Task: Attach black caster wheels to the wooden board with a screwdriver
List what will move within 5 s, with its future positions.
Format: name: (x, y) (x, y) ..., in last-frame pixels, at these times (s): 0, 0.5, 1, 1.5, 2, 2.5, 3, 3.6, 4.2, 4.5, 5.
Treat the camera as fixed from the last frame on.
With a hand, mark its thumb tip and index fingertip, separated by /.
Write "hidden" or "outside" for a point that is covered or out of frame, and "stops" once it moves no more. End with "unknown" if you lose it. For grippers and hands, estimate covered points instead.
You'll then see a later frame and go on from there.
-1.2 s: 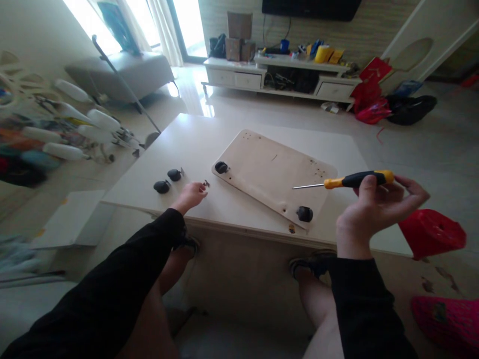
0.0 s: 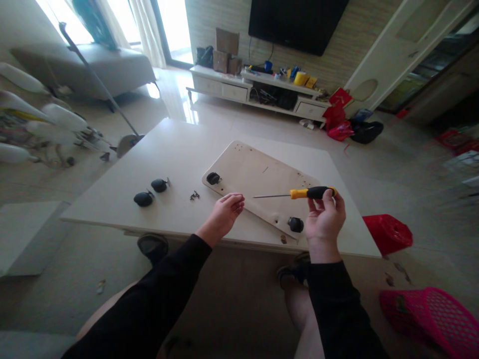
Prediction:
yellow and black screwdriver: (305, 193) (298, 193) (295, 193) (293, 193) (325, 195) (319, 202) (317, 202) (317, 202) (314, 201) (312, 204) (310, 204)
small dark screw: (243, 197) (245, 197) (245, 198) (244, 197) (286, 203) (286, 218) stops
left hand: (244, 196)/(239, 196) (246, 198)/(241, 198) (246, 198)/(241, 199) (247, 198)/(241, 199) (263, 228)/(262, 224) (267, 242)/(272, 241) (266, 241)/(270, 241) (267, 243)/(271, 242) stops
right hand: (327, 188)/(329, 191) (318, 188)/(322, 192) (316, 188)/(320, 191) (310, 188)/(319, 184) (327, 195)/(352, 188) (320, 199)/(342, 188) (316, 199)/(338, 187) (315, 199)/(336, 188) (314, 199)/(333, 184) (307, 199)/(329, 191) (319, 200)/(325, 194)

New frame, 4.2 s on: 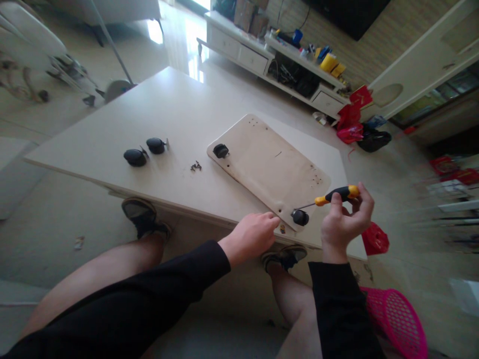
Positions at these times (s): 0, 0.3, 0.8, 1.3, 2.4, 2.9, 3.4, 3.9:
right hand: (333, 195)/(357, 184) (324, 193)/(351, 189) (340, 197)/(347, 192) (338, 195)/(346, 200) (336, 195)/(341, 195) (338, 197)/(345, 198) (341, 198)/(344, 197) (336, 195)/(341, 201)

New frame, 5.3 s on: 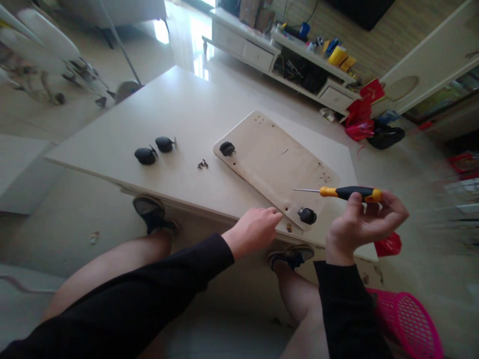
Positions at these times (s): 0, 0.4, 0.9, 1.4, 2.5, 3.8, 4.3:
yellow and black screwdriver: (341, 192) (330, 189) (330, 185) (329, 185) (314, 185) (311, 186) (309, 184)
small dark screw: hidden hidden hidden (201, 172) (249, 182) stops
left hand: (271, 227)/(275, 228) (210, 174)/(211, 173) (198, 175)/(202, 170) (199, 178)/(202, 179) (250, 184)/(246, 183) stops
right hand: (352, 197)/(380, 192) (341, 192)/(364, 188) (342, 186)/(365, 185) (342, 184)/(361, 184) (336, 183)/(347, 184) (332, 181)/(341, 182) (328, 184)/(340, 179)

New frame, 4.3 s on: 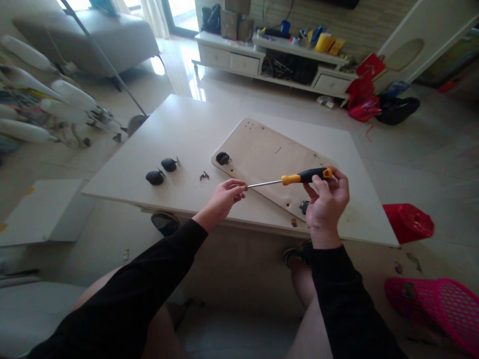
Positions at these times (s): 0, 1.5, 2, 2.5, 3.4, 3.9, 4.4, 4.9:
yellow and black screwdriver: (299, 177) (335, 197) (341, 192) (338, 193) (326, 196) (317, 196) stops
small dark screw: (247, 185) (297, 202) (299, 197) (299, 200) stops
left hand: (248, 188)/(244, 186) (278, 266)/(280, 263) (276, 263)/(278, 260) stops
right hand: (314, 175)/(328, 168) (335, 199)/(363, 188) (343, 191)/(373, 185) (341, 192)/(367, 184) (325, 196)/(346, 186) (314, 199)/(330, 186) (308, 194)/(329, 187) (317, 200)/(329, 193)

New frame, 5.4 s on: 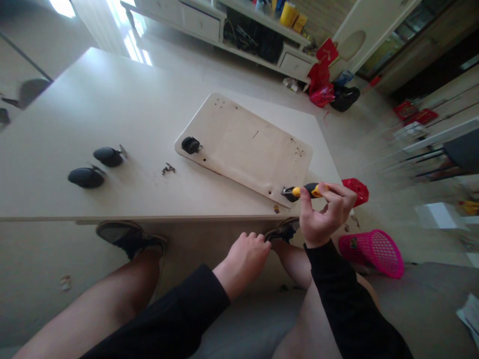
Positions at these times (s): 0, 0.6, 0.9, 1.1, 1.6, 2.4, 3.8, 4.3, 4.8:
right hand: (303, 190)/(314, 186) (313, 190)/(314, 181) (313, 188)/(316, 190) (314, 189)/(315, 184) (312, 186)/(316, 183) (317, 190)/(315, 185) (310, 193)/(320, 183) stops

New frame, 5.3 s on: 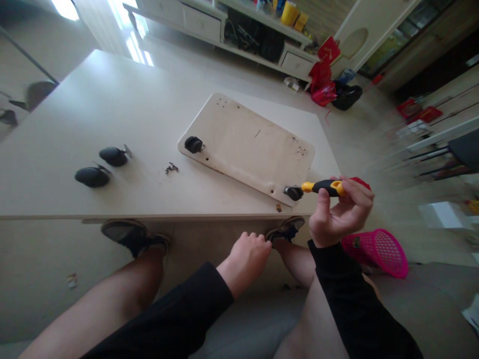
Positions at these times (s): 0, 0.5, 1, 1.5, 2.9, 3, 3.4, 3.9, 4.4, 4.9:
yellow and black screwdriver: (317, 187) (271, 180) (210, 167) (189, 165) (270, 161) (271, 162) (277, 161) (273, 163) stops
left hand: (262, 255)/(263, 253) (262, 256)/(261, 255) (259, 259)/(260, 249) (251, 259)/(252, 242) (212, 164)/(209, 156) (215, 165)/(212, 159) (215, 163)/(216, 164) (214, 161)/(212, 158) (212, 162)/(209, 159) (211, 158)/(204, 157)
right hand: (319, 192)/(339, 182) (275, 188)/(293, 178) (216, 175)/(228, 166) (192, 170)/(205, 163) (286, 161)/(298, 160) (288, 162)/(300, 161) (294, 162)/(305, 162) (289, 162)/(299, 162) stops

